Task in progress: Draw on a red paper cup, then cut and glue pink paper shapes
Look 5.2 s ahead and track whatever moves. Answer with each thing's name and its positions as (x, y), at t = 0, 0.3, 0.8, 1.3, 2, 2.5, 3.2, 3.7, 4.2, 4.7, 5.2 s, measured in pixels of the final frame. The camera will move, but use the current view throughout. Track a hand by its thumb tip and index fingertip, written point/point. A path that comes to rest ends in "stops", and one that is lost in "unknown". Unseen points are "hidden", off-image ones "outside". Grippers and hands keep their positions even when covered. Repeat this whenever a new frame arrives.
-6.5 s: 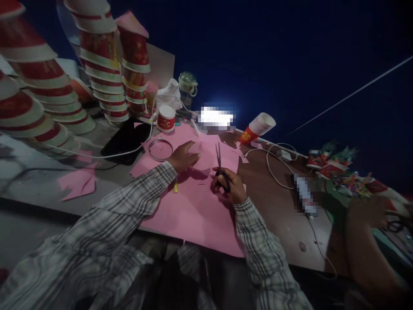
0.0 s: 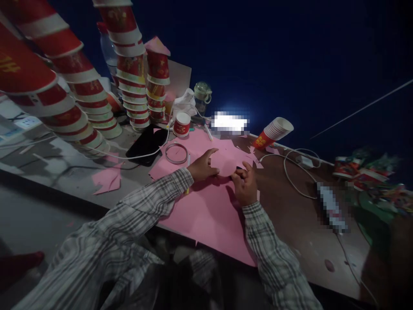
pink paper circle: (223, 162) (227, 172) (207, 137) (194, 125) (210, 146) (209, 146) (206, 146) (205, 146) (205, 145) (208, 148) (209, 148)
black-handled scissors: (241, 171) (241, 171) (241, 171) (241, 171) (232, 168) (244, 162) (229, 171) (222, 176) (214, 178) stops
right hand: (233, 174)/(242, 162) (234, 174)/(238, 163) (243, 173)/(251, 161) (233, 170)/(235, 162) (233, 174)/(235, 169) (242, 168)/(245, 164) (228, 184)/(223, 170) (219, 184)/(219, 176) (213, 186)/(214, 180) (211, 184)/(212, 179) (211, 183)/(212, 178)

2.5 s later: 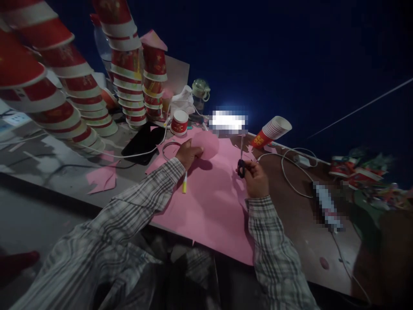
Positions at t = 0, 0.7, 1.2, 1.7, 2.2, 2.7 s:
black-handled scissors: (241, 161) (227, 171) (219, 175) (211, 178) stops
right hand: (239, 167)/(243, 163) (225, 183)/(221, 169) (217, 183)/(217, 175) (210, 185)/(211, 180) (209, 183)/(209, 178) (208, 182)/(209, 177)

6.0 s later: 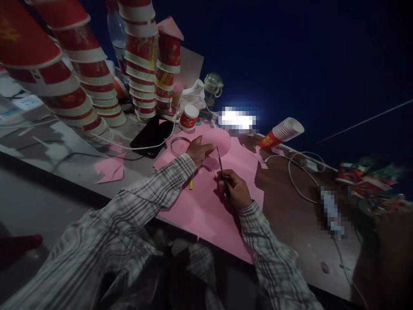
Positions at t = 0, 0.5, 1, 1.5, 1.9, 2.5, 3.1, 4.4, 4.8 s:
pink paper circle: (217, 143) (217, 143) (211, 137) (217, 147) (226, 156) (233, 165) (228, 164) (232, 169) (233, 168)
black-handled scissors: (223, 174) (222, 174) (234, 170) (237, 171) (239, 176) stops
left hand: (217, 145)/(212, 139) (217, 147)/(212, 137) (212, 141)/(208, 131) (218, 149)/(216, 140) (224, 158)/(222, 150) (227, 171)/(230, 166) (227, 170)/(231, 165) (230, 174)/(222, 171) (231, 176)/(221, 170)
right hand: (218, 180)/(219, 174) (218, 180)/(218, 175) (228, 176)/(230, 168) (235, 177)/(235, 167) (239, 168)/(238, 162) (236, 168)/(234, 172) (231, 171)/(231, 172) (233, 173)/(232, 176) (234, 175)/(231, 177)

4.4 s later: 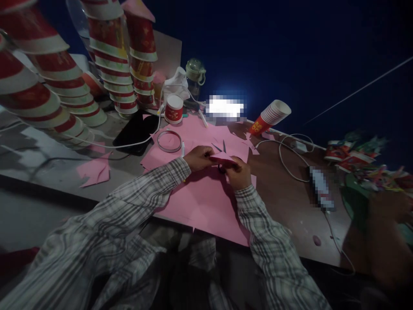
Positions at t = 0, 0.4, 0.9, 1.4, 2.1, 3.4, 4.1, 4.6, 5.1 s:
pink paper circle: (222, 158) (222, 158) (226, 160) (222, 157) (224, 159) (225, 148) (216, 155) (206, 157) (209, 161)
left hand: (220, 163)/(211, 161) (221, 165)/(211, 160) (219, 160)/(215, 158) (213, 156)/(210, 158) (216, 153)/(215, 154) (215, 151)/(209, 158) (209, 152)/(200, 156) (204, 151)/(197, 156) (205, 148)/(205, 143)
right hand: (223, 162)/(222, 165) (224, 164)/(222, 166) (228, 162)/(227, 167) (225, 161)/(227, 168) (233, 160)/(230, 162) (234, 156)/(232, 166) (239, 154)/(238, 153) (242, 153)/(242, 151) (227, 126)/(227, 124)

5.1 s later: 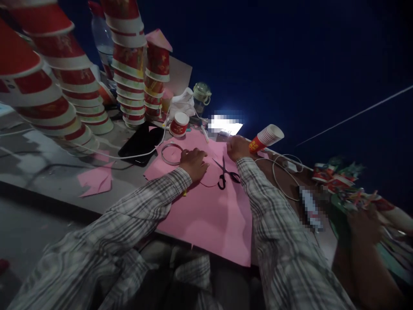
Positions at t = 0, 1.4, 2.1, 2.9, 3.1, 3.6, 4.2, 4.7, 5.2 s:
white glue stick: hidden (227, 165) (217, 157) (218, 164) (218, 164) (213, 159) (222, 173) (235, 175) (230, 176)
left hand: (207, 163)/(207, 158) (218, 167)/(219, 165) (216, 162)/(217, 158) (226, 173)/(220, 165) (227, 174)/(220, 166) (223, 167)/(217, 162) (228, 183)/(224, 174) unknown
right hand: (228, 143)/(227, 140) (228, 169)/(231, 161) (254, 167)/(250, 167) (224, 174)/(224, 169) (223, 175)/(223, 170) (238, 171)/(238, 165) (216, 181)/(215, 166) (235, 170)/(231, 171) (229, 173)/(226, 173)

